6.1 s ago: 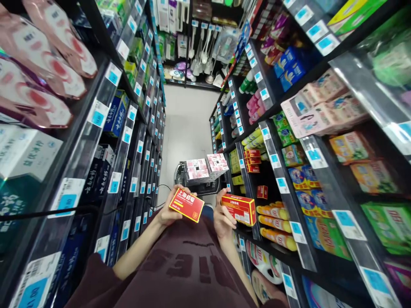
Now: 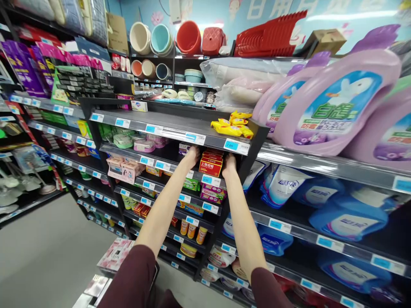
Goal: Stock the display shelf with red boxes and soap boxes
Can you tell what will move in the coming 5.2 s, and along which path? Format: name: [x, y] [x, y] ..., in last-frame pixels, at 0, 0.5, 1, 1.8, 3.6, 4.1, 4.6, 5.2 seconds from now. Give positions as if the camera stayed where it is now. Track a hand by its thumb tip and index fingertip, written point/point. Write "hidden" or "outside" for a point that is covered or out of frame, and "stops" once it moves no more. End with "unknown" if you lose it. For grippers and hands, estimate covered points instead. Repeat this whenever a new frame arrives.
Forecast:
red soap box with yellow edges: hidden hidden hidden hidden hidden [132, 224] [132, 232] outside
red soap box with yellow edges: hidden hidden hidden hidden hidden [137, 222] [136, 230] outside
left hand: [198, 145]/[203, 146] [208, 147]/[215, 150] [201, 147]/[208, 147] outside outside outside outside outside

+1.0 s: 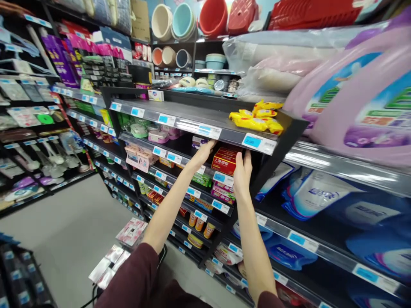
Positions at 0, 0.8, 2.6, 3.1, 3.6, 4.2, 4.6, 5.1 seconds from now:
red soap box with yellow edges: hidden hidden hidden [145, 208] [145, 215] outside outside [150, 291]
red soap box with yellow edges: hidden hidden hidden [149, 207] [148, 213] [114, 305] [148, 299] [190, 289]
left hand: [214, 140]/[222, 140] outside/[146, 307] [147, 302]/[152, 299] [143, 299]/[149, 296] outside/[145, 305] outside outside [150, 307]/[146, 277]

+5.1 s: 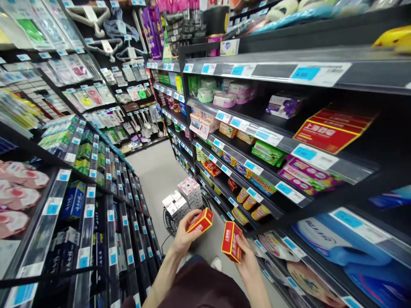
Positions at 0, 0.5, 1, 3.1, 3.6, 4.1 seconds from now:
red soap box with yellow edges: [200, 222] [230, 219] [228, 216] [240, 231] [249, 236] [244, 230]
red soap box with yellow edges: [232, 241] [259, 264] [260, 260] [250, 236] [238, 228] [230, 227]
left hand: [200, 231]/[198, 213] [232, 227]/[230, 208] [231, 227]/[225, 205] unknown
right hand: [234, 236]/[233, 231] [268, 247]/[262, 243] [265, 248]/[259, 241] [261, 233]/[250, 226] [256, 233]/[251, 225] [243, 240]/[251, 226]

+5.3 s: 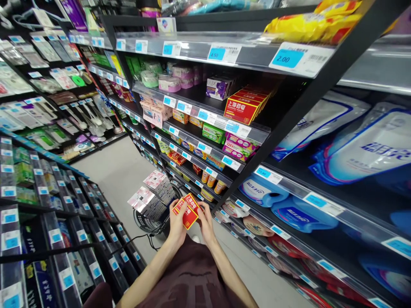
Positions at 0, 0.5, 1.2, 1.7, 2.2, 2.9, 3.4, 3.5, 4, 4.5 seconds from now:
red soap box with yellow edges: [186, 213] [201, 210] [200, 207] [198, 208] [196, 206] [173, 212] [176, 213] [175, 213] [179, 214] [181, 214]
red soap box with yellow edges: [192, 205] hidden hidden hidden hidden [209, 215] [217, 216] stops
left hand: [186, 203]/[179, 200] [199, 219]/[189, 198] [196, 213]/[189, 198] [194, 214]/[188, 199] [192, 212]/[184, 197] [177, 209]/[180, 201] [180, 212]/[188, 207] [180, 213]/[188, 207] [181, 212]/[189, 206] [182, 210]/[188, 203]
right hand: [197, 210]/[198, 204] [206, 206]/[202, 201] [206, 203]/[204, 203] [204, 204]/[202, 204] [203, 203]/[199, 201] [208, 204]/[202, 211] [206, 213]/[205, 218] [208, 214]/[206, 220] [206, 212]/[206, 218] [206, 210]/[206, 215]

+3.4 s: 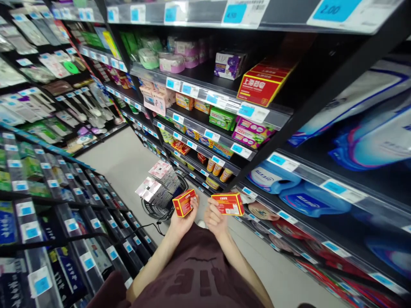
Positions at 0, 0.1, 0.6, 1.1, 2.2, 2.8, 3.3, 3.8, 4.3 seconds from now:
red soap box with yellow edges: [185, 203] [185, 203] [188, 203] [190, 203] [200, 195] [200, 197] [199, 206] [199, 202] [180, 201]
red soap box with yellow edges: [227, 204] [228, 205] [229, 204] [228, 202] [210, 199] [211, 201] [210, 204] [209, 199] [194, 203]
left hand: [189, 201]/[197, 196] [190, 202]/[197, 196] [190, 201]/[198, 195] [191, 200]/[197, 193] [200, 205]/[200, 194] [203, 208]/[202, 195] [211, 219]/[202, 193] [210, 211]/[204, 190] [184, 214]/[185, 190]
right hand: [217, 202]/[215, 207] [218, 203]/[217, 208] [217, 201]/[216, 207] [217, 199]/[216, 204] [216, 196]/[206, 192] [217, 196]/[205, 193] [213, 197]/[202, 197] [214, 194]/[198, 202] [203, 204]/[190, 203]

